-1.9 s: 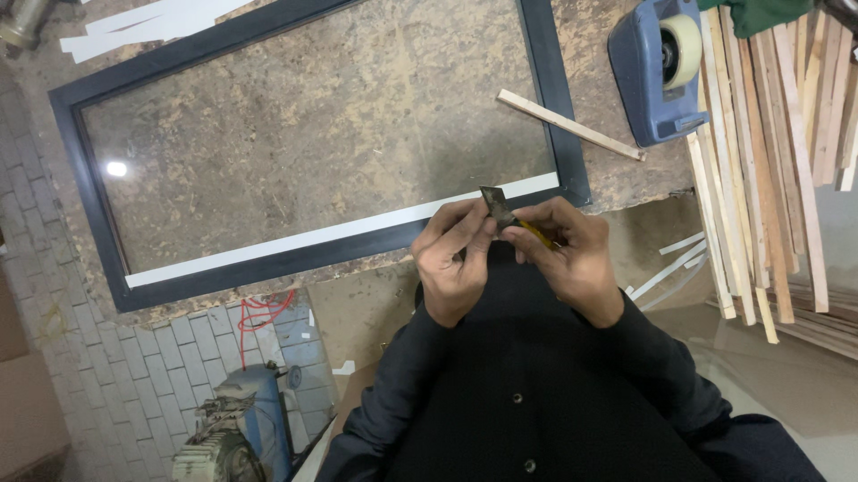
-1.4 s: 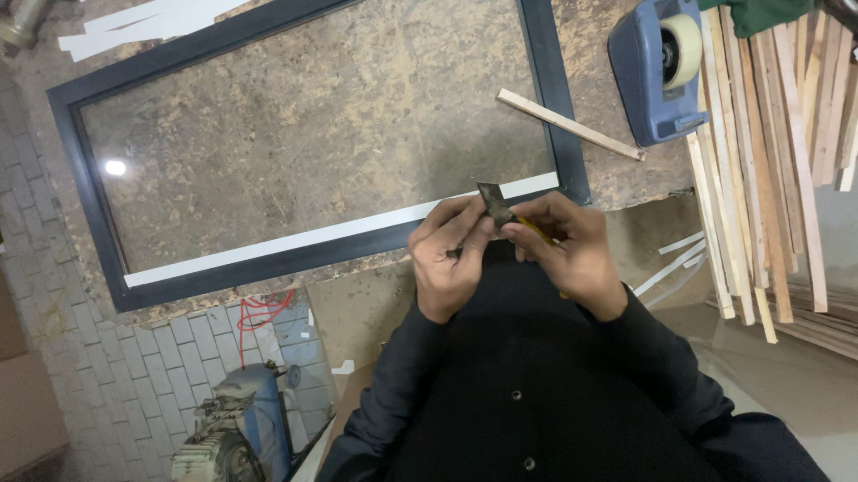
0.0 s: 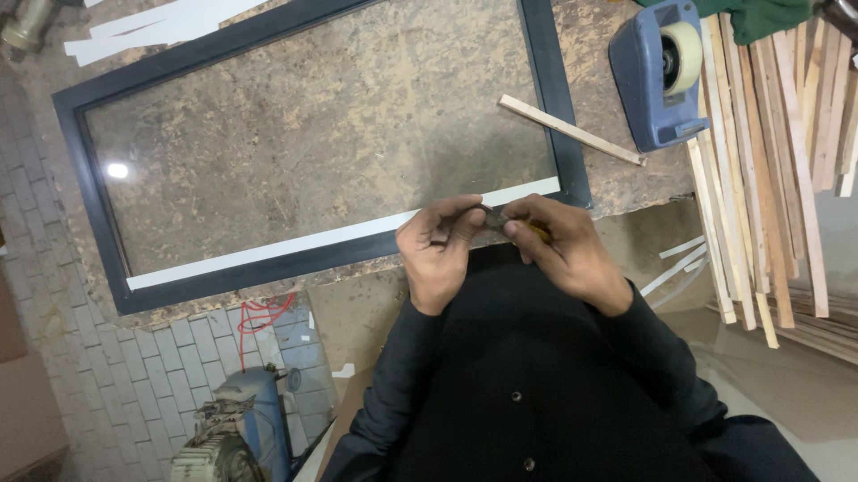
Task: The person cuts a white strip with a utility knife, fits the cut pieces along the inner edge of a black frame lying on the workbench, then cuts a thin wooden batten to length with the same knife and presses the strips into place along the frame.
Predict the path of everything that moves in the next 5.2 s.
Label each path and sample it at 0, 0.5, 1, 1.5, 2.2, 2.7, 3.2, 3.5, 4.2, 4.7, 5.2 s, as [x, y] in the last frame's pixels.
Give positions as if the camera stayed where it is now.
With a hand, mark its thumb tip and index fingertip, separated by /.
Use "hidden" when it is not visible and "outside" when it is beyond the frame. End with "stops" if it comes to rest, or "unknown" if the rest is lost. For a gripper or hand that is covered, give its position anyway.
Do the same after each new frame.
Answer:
yellow utility knife: [531, 230] [506, 240] [463, 264] [407, 324] [318, 279] [318, 303] [336, 301] [316, 304] [301, 310] [315, 309] [316, 309]
thin wooden batten: [571, 130] [571, 130] [571, 130] [544, 119] [438, 189] [348, 168] [358, 171] [432, 161] [523, 190] [538, 181] [554, 171]
left hand: [478, 214]/[473, 199] [482, 226]/[473, 198] [438, 235]/[445, 215] [408, 296]/[402, 278] [356, 278]/[337, 239] [349, 293]/[346, 260] [356, 286]/[357, 257] [352, 290]/[344, 258] [324, 304]/[328, 268] [340, 297]/[344, 268] [342, 294]/[343, 266]
right hand: [509, 228]/[506, 222] [505, 222]/[499, 218] [557, 159]/[568, 119] [573, 140]/[573, 125] [467, 225]/[474, 197] [393, 215]/[389, 188] [409, 213]/[408, 189] [465, 224]/[473, 194] [534, 203]/[577, 189] unknown

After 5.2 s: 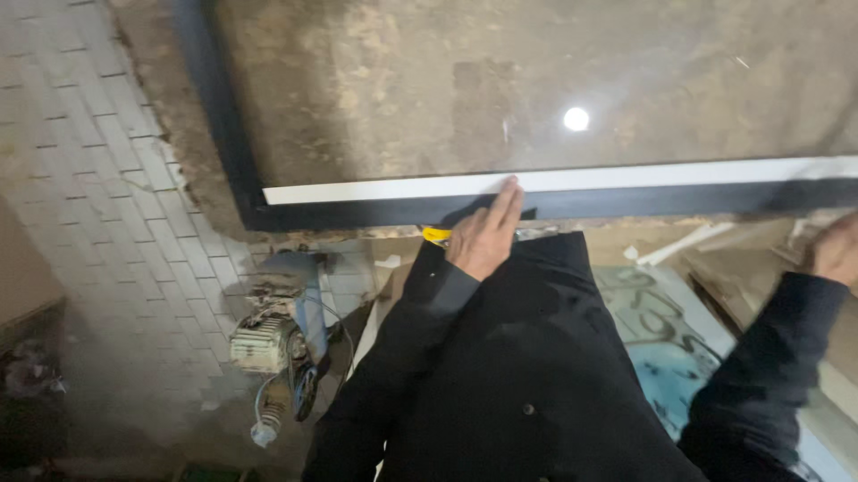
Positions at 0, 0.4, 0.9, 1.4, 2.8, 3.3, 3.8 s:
yellow utility knife: [469, 236] [462, 237] [452, 234] [450, 233] [422, 224] [250, 205] [227, 191]
left hand: [501, 222]/[517, 190] [494, 225]/[510, 190] [476, 227]/[496, 188] [470, 223]/[494, 184] [460, 201]/[449, 179] [283, 187]/[255, 183] [264, 181]/[226, 178]
right hand: [830, 190]/[844, 176] outside outside outside unknown

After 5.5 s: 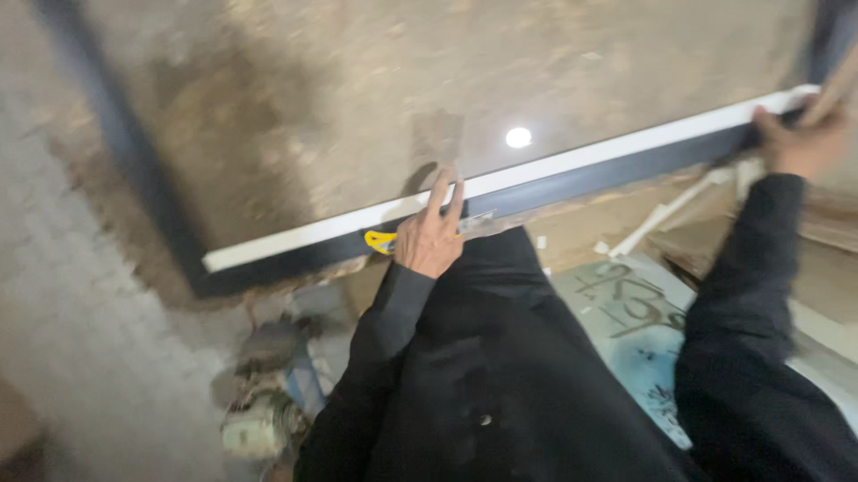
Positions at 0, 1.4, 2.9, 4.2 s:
yellow utility knife: [421, 234] [426, 250] [441, 254] [441, 249]
thin wooden batten: hidden [500, 102] [514, 112] [510, 116]
left hand: [448, 233]/[449, 189] [457, 241]/[459, 200] [468, 236]/[474, 200] [470, 233]/[474, 197]

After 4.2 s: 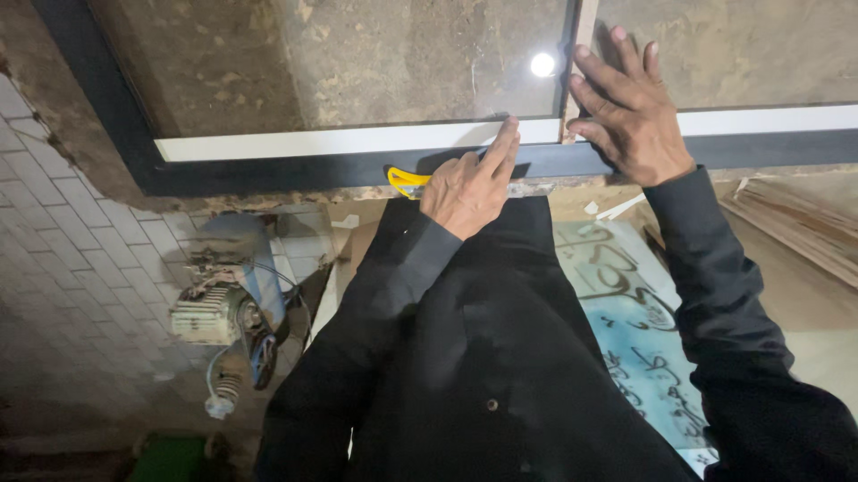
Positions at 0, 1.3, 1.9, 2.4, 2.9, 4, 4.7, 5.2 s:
yellow utility knife: [453, 187] [456, 38] [479, 42] [475, 42] [475, 46] [491, 42] [460, 32] outside
thin wooden batten: [583, 40] outside outside outside outside outside outside outside
left hand: [490, 176]/[508, 135] [465, 104]/[502, 102] [481, 128]/[515, 120] [486, 134]/[522, 120] [501, 133]/[531, 104] [520, 124]/[548, 106] [501, 133]/[518, 98] [498, 107]/[537, 69]
right hand: [572, 135]/[570, 85] [526, 169]/[514, 110] [536, 160]/[514, 121] [538, 157]/[514, 125] [541, 158]/[516, 118] [551, 161]/[513, 127] [543, 163]/[518, 114] [556, 169]/[518, 121]

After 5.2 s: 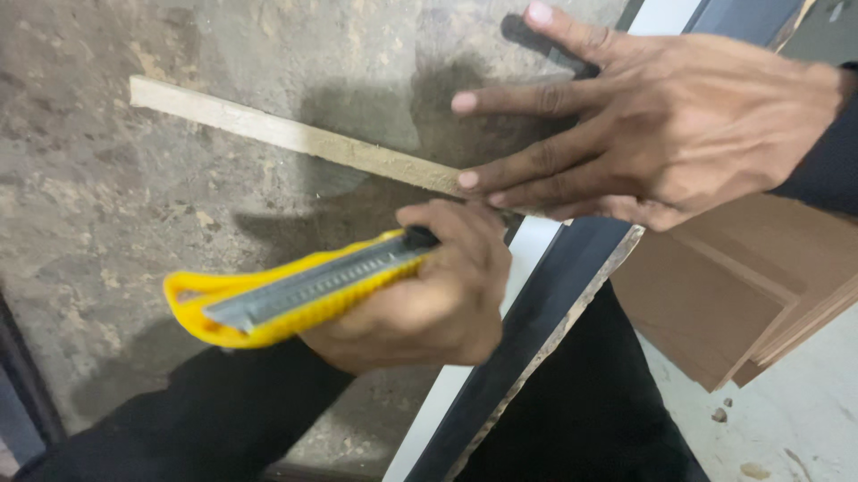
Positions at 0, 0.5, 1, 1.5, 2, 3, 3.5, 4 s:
yellow utility knife: [322, 285] [389, 263] [387, 261] [384, 266] [393, 275] [316, 275] [376, 264] [387, 262]
left hand: [477, 234]/[448, 188] [450, 214]/[362, 260] [432, 228]/[366, 280] [492, 231]/[473, 233] [522, 236]/[503, 217] [468, 234]/[443, 203] [498, 259]/[481, 211] [520, 241]/[489, 197]
right hand: [608, 220]/[512, 204] [592, 207]/[509, 204] [600, 212]/[510, 197] [603, 213]/[508, 197] [591, 204]/[505, 198] [580, 213]/[503, 208] [598, 199]/[521, 200] [602, 205]/[531, 206]

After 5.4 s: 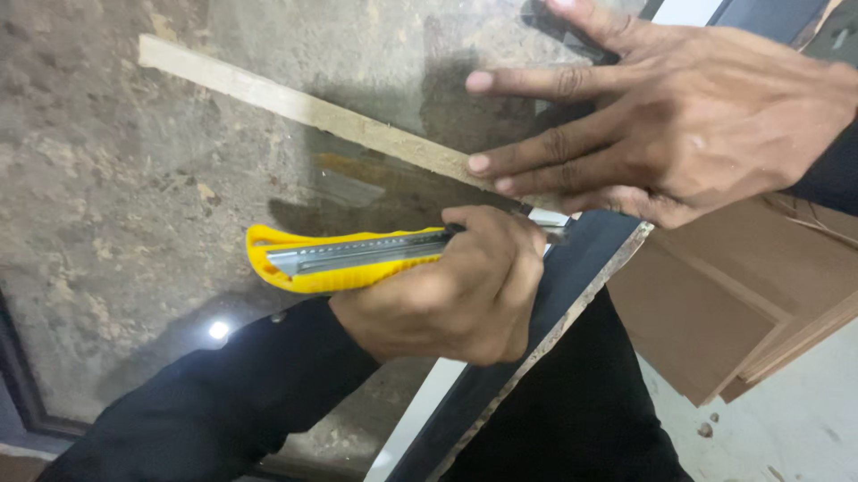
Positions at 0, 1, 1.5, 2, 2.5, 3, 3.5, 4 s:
yellow utility knife: [381, 254] [398, 273] [329, 248] [390, 236] [394, 248] [392, 250] [394, 276] [329, 277]
left hand: [508, 240]/[493, 193] [516, 224]/[491, 216] [475, 211]/[438, 184] [511, 248]/[493, 192] [516, 230]/[502, 190] [526, 225]/[497, 190] [542, 219]/[503, 202] [498, 205]/[464, 184]
right hand: [599, 206]/[521, 195] [596, 208]/[520, 199] [584, 216]/[516, 202] [594, 215]/[529, 203] [604, 204]/[531, 204] [615, 203]/[528, 200] [613, 218]/[521, 198] [604, 212]/[524, 203]

